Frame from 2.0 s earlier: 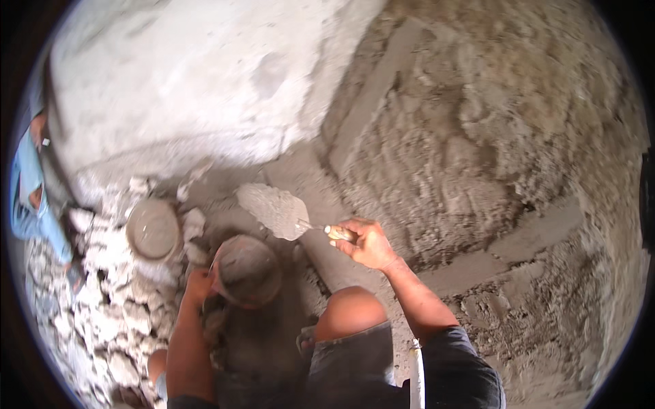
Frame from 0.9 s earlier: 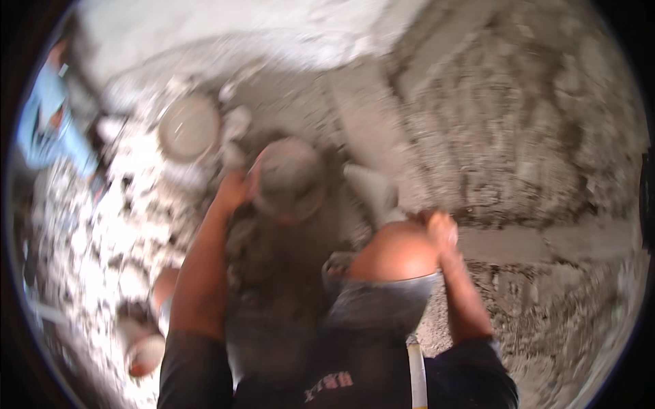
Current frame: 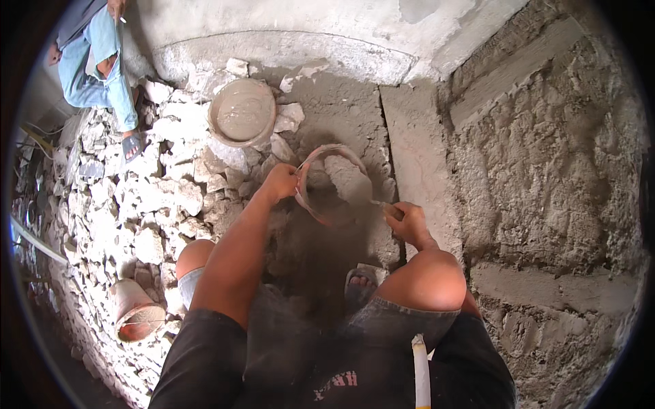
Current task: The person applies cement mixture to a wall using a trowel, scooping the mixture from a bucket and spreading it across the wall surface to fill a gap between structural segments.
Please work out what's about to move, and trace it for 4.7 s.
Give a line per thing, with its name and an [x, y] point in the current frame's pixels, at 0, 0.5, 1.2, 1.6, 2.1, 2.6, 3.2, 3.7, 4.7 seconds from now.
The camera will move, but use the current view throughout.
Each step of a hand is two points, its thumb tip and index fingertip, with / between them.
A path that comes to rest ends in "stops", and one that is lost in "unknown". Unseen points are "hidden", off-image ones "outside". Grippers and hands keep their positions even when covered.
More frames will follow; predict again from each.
metal trowel with wooden handle: [360, 191] [476, 133] [604, 310] [413, 199] [348, 196] [382, 182] [620, 164] [550, 318] [348, 199]
right hand: [388, 217]/[394, 210] [508, 195]/[515, 179] [589, 331]/[583, 334] [445, 227]/[449, 227] [374, 207]/[381, 205] [413, 215]/[417, 207] [606, 265]/[614, 240] [538, 356]/[533, 359] [375, 214]/[379, 210]

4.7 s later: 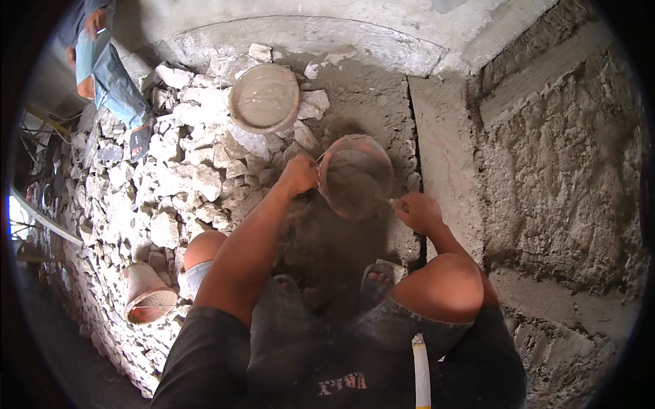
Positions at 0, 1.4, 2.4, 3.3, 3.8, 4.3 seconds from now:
metal trowel with wooden handle: [370, 192] [547, 246] [371, 197] [538, 113] [547, 171] [383, 185]
cement-coated orange bucket: [355, 177] [360, 174] [360, 176] [355, 172] [367, 171] [365, 181]
left hand: [319, 168]/[317, 174] [322, 165]/[322, 172] [326, 168]/[327, 170] [316, 162]/[318, 167] [331, 161]/[330, 166] [335, 172]/[335, 175]
right hand: [398, 210]/[402, 206] [552, 293]/[548, 300] [392, 220]/[398, 217] [552, 163]/[549, 157] [563, 210]/[565, 218] [414, 188]/[413, 187]

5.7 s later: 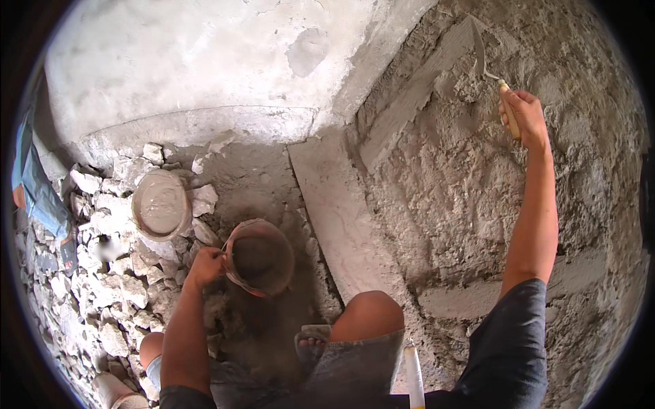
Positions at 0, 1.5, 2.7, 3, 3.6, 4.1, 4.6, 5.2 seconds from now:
metal trowel with wooden handle: [483, 63] [492, 117] [515, 82] [393, 126] [441, 100] [428, 106] [433, 66] [423, 110]
right hand: [502, 91]/[499, 101] [505, 145]/[506, 151] [537, 117]/[545, 119] [436, 169]/[441, 169] [462, 126]/[469, 134] [453, 113]/[456, 114] [460, 104]/[467, 109] [445, 123]/[453, 132]

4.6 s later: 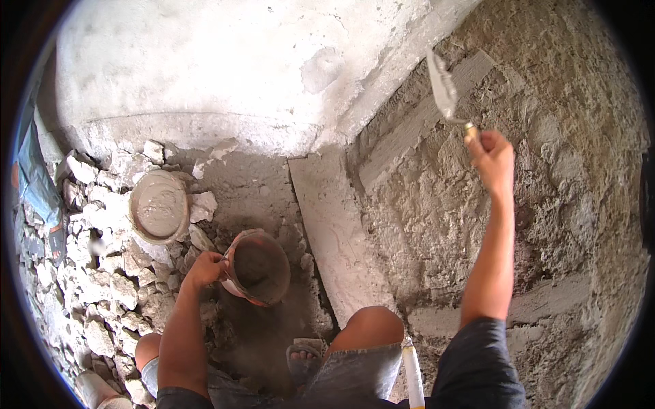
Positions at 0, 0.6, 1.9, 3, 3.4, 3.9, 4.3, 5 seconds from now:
metal trowel with wooden handle: [448, 100] [432, 139] [409, 156] [270, 279] [293, 267] [436, 166] [410, 182] [449, 135]
right hand: [470, 138]/[475, 143] [452, 153]/[458, 161] [437, 196]/[444, 196] [298, 302]/[303, 294] [327, 289]/[331, 279] [447, 185]/[443, 187] [427, 196]/[431, 202] [460, 149]/[468, 157]

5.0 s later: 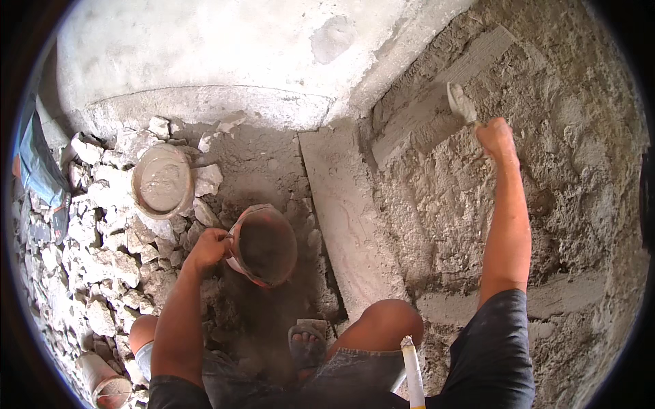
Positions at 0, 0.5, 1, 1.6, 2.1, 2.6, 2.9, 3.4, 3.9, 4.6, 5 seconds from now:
metal trowel with wooden handle: [466, 110] [418, 130] [441, 155] [286, 255] [277, 266] [295, 235] [312, 223] [358, 197] [341, 232] [298, 260] [277, 276]
cement-coated orange bucket: [262, 245] [258, 246] [265, 245] [270, 259] [268, 250] [262, 244] [265, 244] [265, 243] [267, 243] [275, 260] [275, 259]
left hand: [229, 242]/[232, 248] [226, 241]/[229, 246] [232, 240]/[235, 245] [246, 254]/[246, 255] [233, 249]/[234, 253] [228, 245]/[234, 249] [228, 245]/[235, 249] [228, 245]/[233, 250] [238, 247]/[241, 253] [254, 265]/[256, 266] [245, 262]/[246, 263]
right hand: [478, 126]/[485, 135] [443, 168]/[450, 172] [450, 183]/[451, 187] [314, 250]/[316, 247] [295, 291]/[303, 288] [326, 267]/[331, 262] [346, 255]/[350, 247] [376, 221]/[373, 218] [372, 252]/[375, 251] [319, 260]/[321, 259] [295, 293]/[305, 292]

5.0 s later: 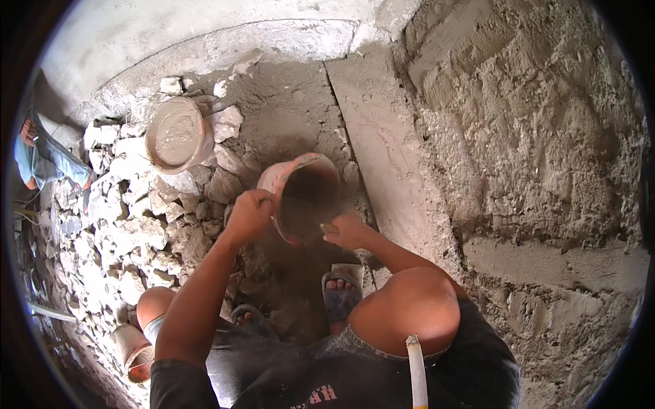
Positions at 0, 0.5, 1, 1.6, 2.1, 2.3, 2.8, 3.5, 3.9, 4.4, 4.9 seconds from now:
metal trowel with wooden handle: [307, 218] [309, 194] [478, 147] [313, 202] [309, 224] [314, 216] [327, 221] [302, 203] [502, 149] [357, 205] [334, 216]
cement-coated orange bucket: [302, 198] [278, 194] [284, 192] [288, 208] [294, 215] [295, 217] [304, 218] [275, 185] [281, 186] [315, 193] [309, 214]
left hand: [267, 205]/[270, 206] [236, 206]/[244, 204] [247, 200]/[254, 202] [263, 190]/[258, 195] [278, 200]/[278, 198] [290, 204]/[282, 202] [298, 214]/[290, 211] [222, 172]/[225, 167] [231, 171]/[233, 164] [290, 174]/[279, 180] [300, 203]/[290, 204]
right hand: [328, 237]/[339, 235] [349, 229]/[356, 229] [491, 189]/[487, 193] [347, 224]/[357, 217] [338, 231]/[339, 227] [340, 226]/[343, 222] [349, 230]/[352, 223] [354, 239]/[349, 245] [506, 173]/[497, 177] [390, 249]/[394, 240] [357, 231]/[357, 217]

